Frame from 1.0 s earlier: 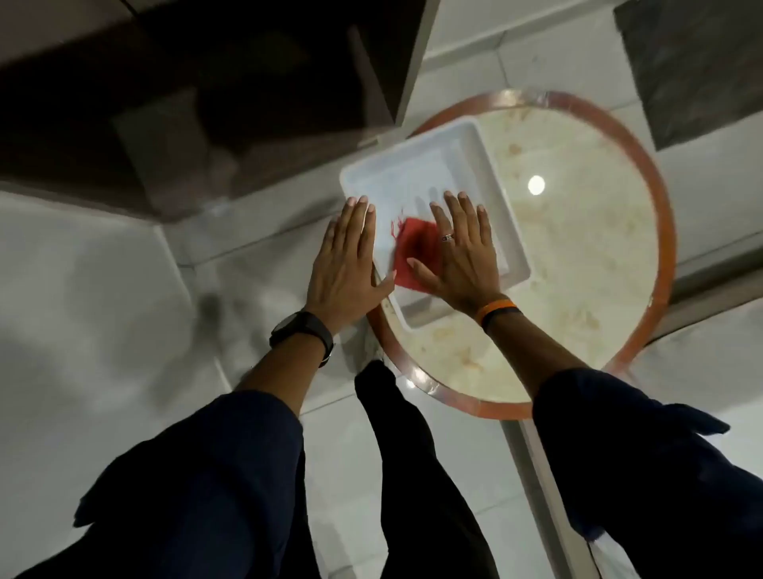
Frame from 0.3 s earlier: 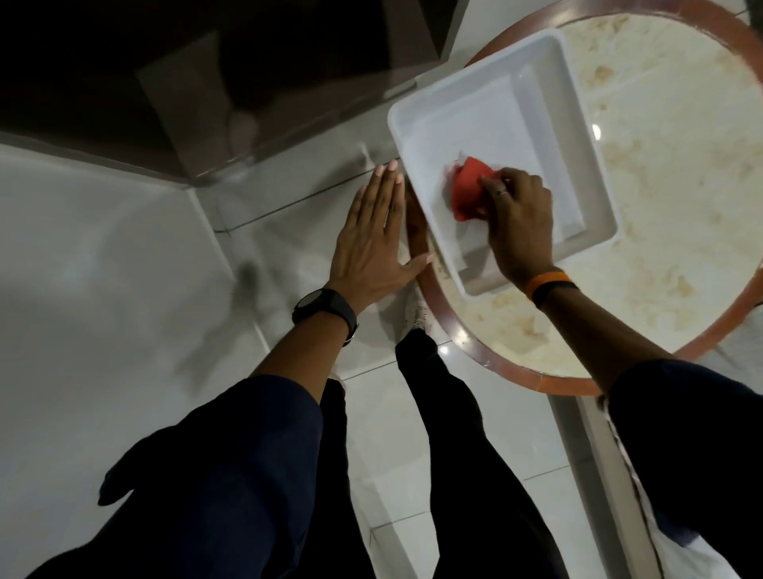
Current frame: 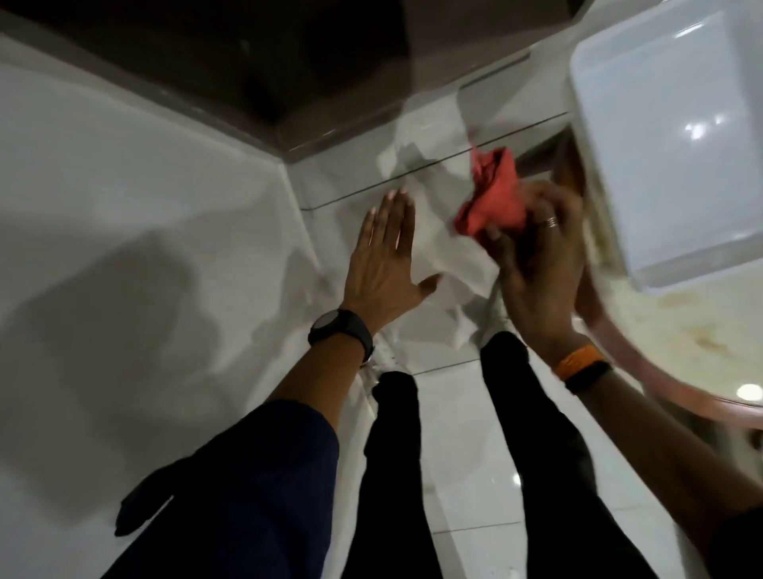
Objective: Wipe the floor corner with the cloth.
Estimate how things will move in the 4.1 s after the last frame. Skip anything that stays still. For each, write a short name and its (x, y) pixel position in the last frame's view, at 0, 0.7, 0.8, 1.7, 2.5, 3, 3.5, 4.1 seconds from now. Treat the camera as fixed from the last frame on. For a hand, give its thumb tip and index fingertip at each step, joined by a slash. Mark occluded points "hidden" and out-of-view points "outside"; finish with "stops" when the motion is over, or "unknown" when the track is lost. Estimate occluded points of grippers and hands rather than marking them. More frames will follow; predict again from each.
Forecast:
red cloth: (492, 195) (318, 250) (315, 240) (331, 284) (327, 277) (320, 258) (340, 310) (362, 301)
left hand: (444, 272)/(402, 202) (322, 284)/(307, 244) (318, 280)/(305, 238) (315, 291)/(304, 251) (317, 300)/(308, 263) (312, 292)/(304, 252) (313, 308)/(306, 266) (332, 309)/(318, 259)
right hand: (500, 221)/(517, 194) (319, 249)/(325, 241) (313, 237)/(320, 231) (331, 281)/(337, 274) (332, 287)/(336, 294) (323, 263)/(326, 251) (342, 315)/(345, 305) (374, 305)/(372, 292)

